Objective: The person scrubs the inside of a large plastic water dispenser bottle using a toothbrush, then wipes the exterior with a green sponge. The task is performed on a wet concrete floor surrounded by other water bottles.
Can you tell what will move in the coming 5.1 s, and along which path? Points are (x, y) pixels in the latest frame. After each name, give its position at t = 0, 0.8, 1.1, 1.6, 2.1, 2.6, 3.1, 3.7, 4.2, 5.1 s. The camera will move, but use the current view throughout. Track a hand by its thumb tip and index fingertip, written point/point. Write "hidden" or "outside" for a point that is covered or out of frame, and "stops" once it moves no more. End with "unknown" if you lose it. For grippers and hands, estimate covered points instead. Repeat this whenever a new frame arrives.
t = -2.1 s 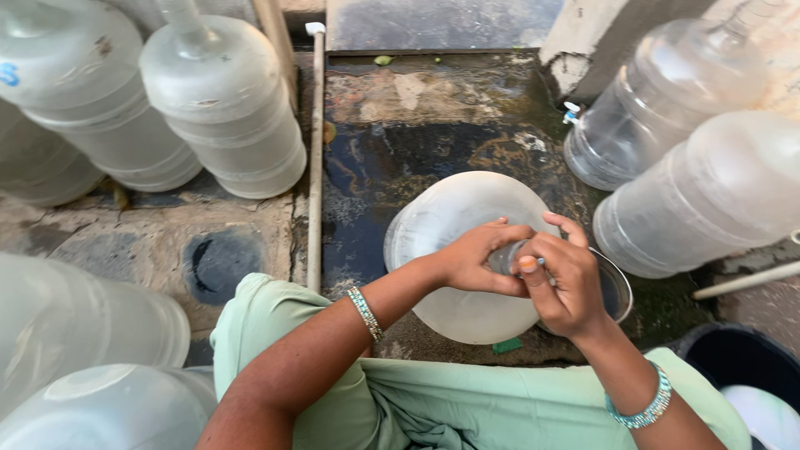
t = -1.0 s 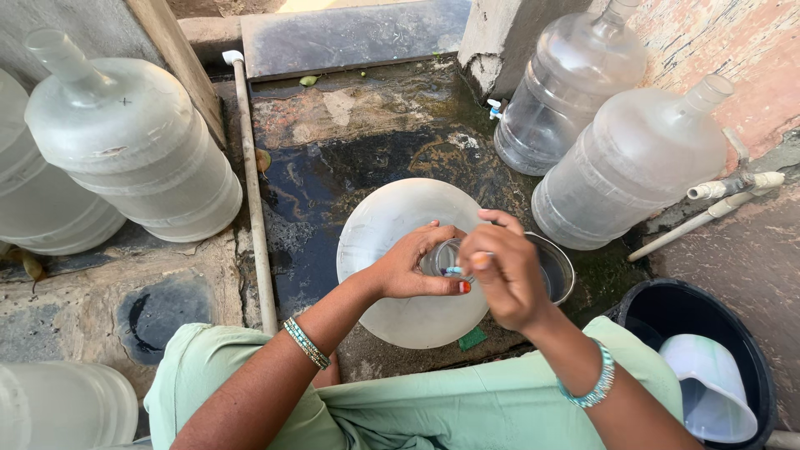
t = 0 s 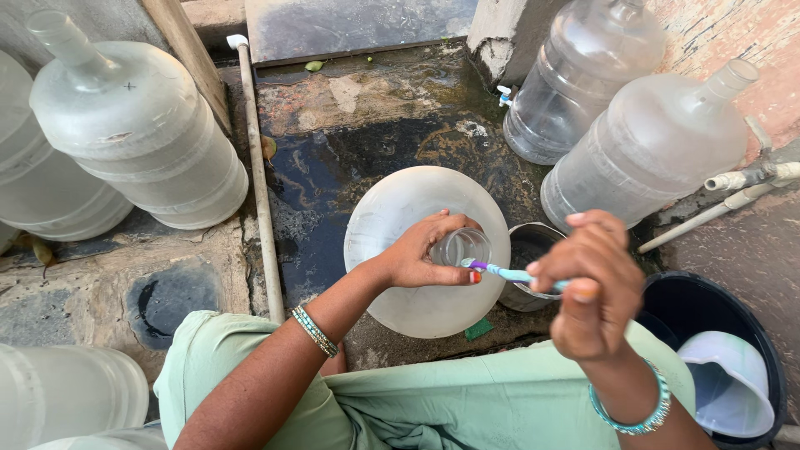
large translucent water bottle: (426, 250) (425, 252) (425, 250) (426, 252) (426, 253) (427, 252) (426, 251) (427, 251) (424, 247) (419, 235)
purple and teal toothbrush: (522, 276) (476, 257) (528, 269) (497, 261) (473, 255) (473, 268) (516, 281) (550, 275) (471, 253) (461, 229)
left hand: (472, 280)/(479, 237) (476, 288)/(475, 251) (471, 282)/(478, 241) (474, 288)/(480, 244) (478, 289)/(475, 251) (473, 289)/(478, 246) (471, 284)/(476, 242) (473, 286)/(480, 248) (470, 286)/(473, 194) (465, 243)/(447, 196)
right hand: (580, 280)/(546, 286) (489, 230)/(483, 251) (607, 255)/(560, 272) (542, 242)/(519, 260) (474, 239)/(479, 259) (483, 263)/(486, 272) (571, 307)/(545, 314) (651, 280)/(594, 299) (454, 255)/(467, 250) (456, 237)/(459, 225)

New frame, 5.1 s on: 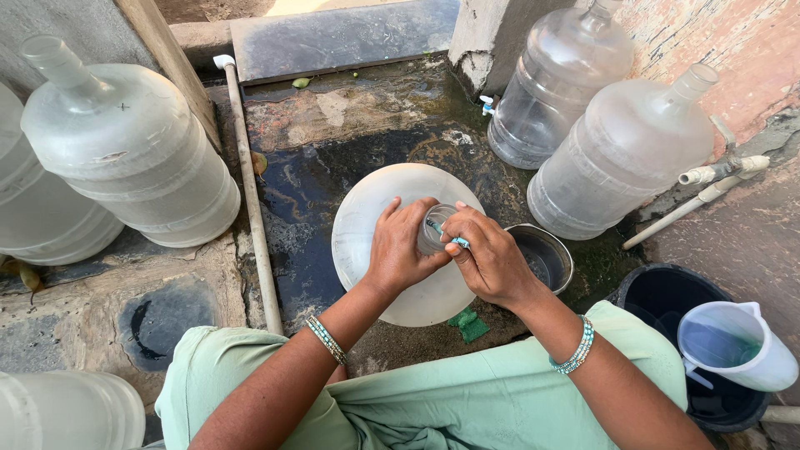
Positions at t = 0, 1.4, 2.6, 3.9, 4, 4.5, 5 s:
large translucent water bottle: (410, 244) (420, 249) (415, 252) stops
purple and teal toothbrush: (450, 236) (476, 227) (476, 234) (472, 260) (475, 255) (484, 243) (538, 239)
left hand: (455, 249)/(436, 205) (456, 270)/(451, 211) (445, 279)/(459, 229) (450, 297)/(468, 251) (450, 293)/(471, 247) (443, 291)/(463, 243) (440, 295)/(462, 243)
right hand: (446, 244)/(449, 232) (485, 204)/(479, 218) (488, 222)/(472, 228) (478, 245)/(472, 260) (487, 237)/(476, 250) (515, 215)/(493, 231) (607, 191)/(569, 208)

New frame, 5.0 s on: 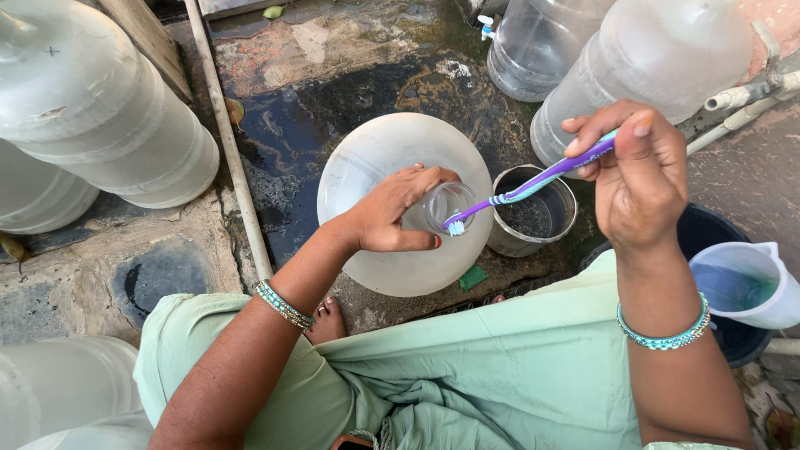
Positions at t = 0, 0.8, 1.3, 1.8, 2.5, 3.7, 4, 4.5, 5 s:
large translucent water bottle: (404, 202) (364, 171) (372, 177) (370, 171) (380, 163) (356, 165) (358, 166) (372, 165) (354, 165)
purple and teal toothbrush: (538, 183) (528, 193) (496, 219) stops
green scrub sponge: (472, 278) (472, 278) (462, 279) (509, 191) (527, 176) (392, 134) (350, 121) (369, 110) (345, 118)
left hand: (433, 244)/(456, 186) (403, 133)/(389, 106) (418, 150)/(412, 118) (411, 133)/(401, 102) (432, 139)/(416, 114) (382, 163)/(445, 127) (415, 198)/(441, 188) (494, 252)/(507, 232) (453, 235)/(497, 196)
right hand: (626, 115)/(578, 140) (538, 194)/(542, 189) (466, 294)/(465, 277) (530, 193)/(522, 182) (538, 175)/(531, 171) (358, 106)/(351, 83) (329, 164)/(377, 101) (355, 135)/(372, 108) (328, 143)/(354, 108)

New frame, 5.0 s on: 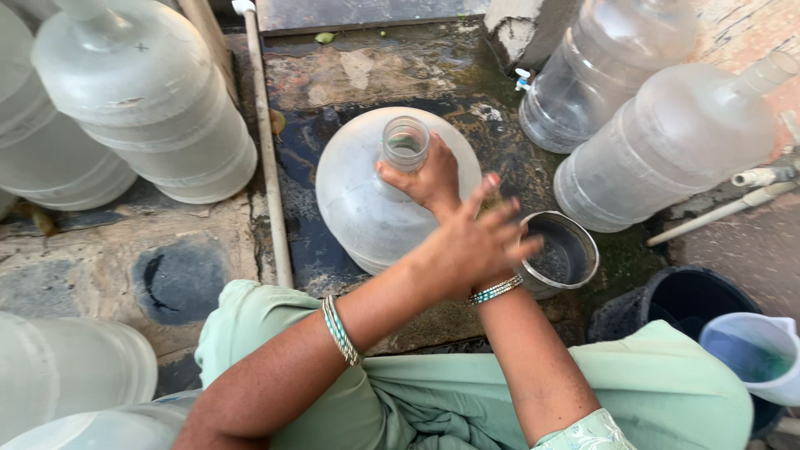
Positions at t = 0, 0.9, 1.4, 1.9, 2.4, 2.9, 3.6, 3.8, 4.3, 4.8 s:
large translucent water bottle: (395, 190) (386, 198) (389, 207) (370, 209) (355, 200) (352, 212) (342, 205) (340, 209) (332, 222) (354, 216)
green scrub sponge: (406, 148) (410, 188) (408, 180) (401, 123) (416, 199) (421, 193) (396, 195) (399, 181) (434, 274) (448, 215)
left hand: (481, 269)/(530, 238) (395, 138)/(385, 131) (391, 128)/(374, 136) (348, 118)/(331, 131) (303, 108)/(290, 128) (296, 136)/(283, 141) (263, 134)/(250, 144) (268, 151)/(254, 155) (247, 144)/(231, 155) (277, 135)/(262, 143)
right hand: (375, 166)/(402, 137) (401, 232)/(402, 185) (358, 240)/(400, 178) (409, 126)/(401, 117) (403, 226)/(418, 186) (444, 187)/(419, 165) (418, 205)/(399, 166) (419, 187)/(401, 154) (451, 248)/(424, 253) (462, 208)/(454, 212)

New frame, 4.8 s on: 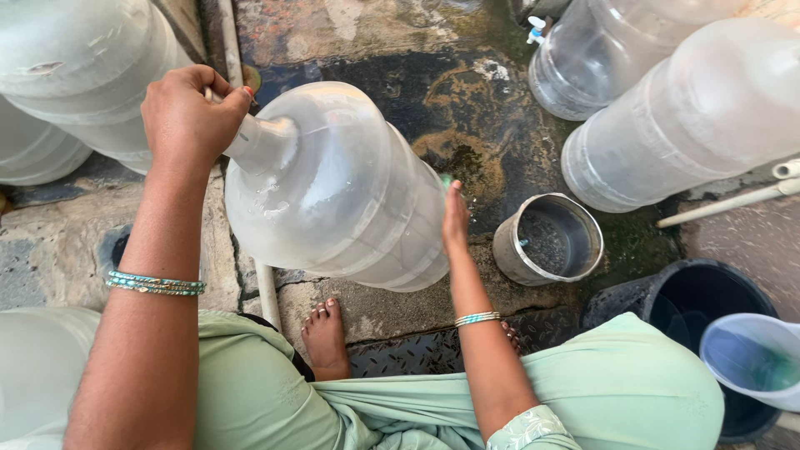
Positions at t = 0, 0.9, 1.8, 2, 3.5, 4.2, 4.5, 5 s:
large translucent water bottle: (340, 188) (338, 185) (348, 173) (354, 170) (364, 168) (361, 163) (347, 170) (348, 180)
green scrub sponge: (445, 185) (440, 180) (455, 190) (402, 181) (423, 176) (401, 198) (449, 199) (451, 262)
left hand: (245, 94)/(228, 104) (238, 99)/(222, 101) (265, 84)/(241, 86) (282, 75)/(254, 74) (305, 71)/(285, 66) (286, 72)/(263, 64) (260, 83)/(237, 78) unknown
right hand: (460, 178)/(453, 180) (448, 188)/(444, 161) (459, 196)/(462, 171) (422, 211)/(411, 158) (392, 205)/(421, 157) (405, 224)/(424, 175) (442, 206)/(454, 180) (470, 235)/(447, 225)

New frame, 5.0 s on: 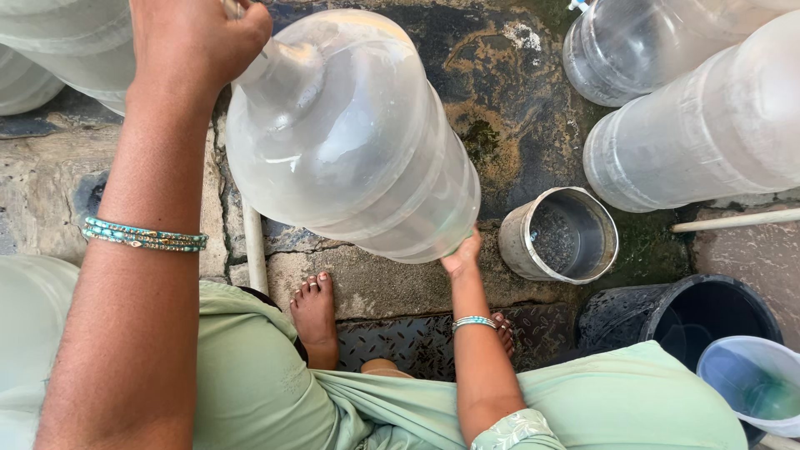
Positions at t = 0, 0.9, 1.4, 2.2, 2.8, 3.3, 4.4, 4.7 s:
large translucent water bottle: (352, 140) (368, 143) (368, 142) (382, 140) (384, 137) (395, 137) (436, 147) (426, 135)
green scrub sponge: (452, 240) (445, 153) (476, 230) (399, 171) (452, 145) (392, 146) (452, 65) (453, 74)
right hand: (476, 214)/(453, 201) (455, 171)/(466, 130) (505, 201)/(491, 200) (374, 215)/(414, 157) (463, 168)/(470, 110) (356, 207)/(367, 139) (426, 146)/(447, 22) (377, 130)/(431, 68)

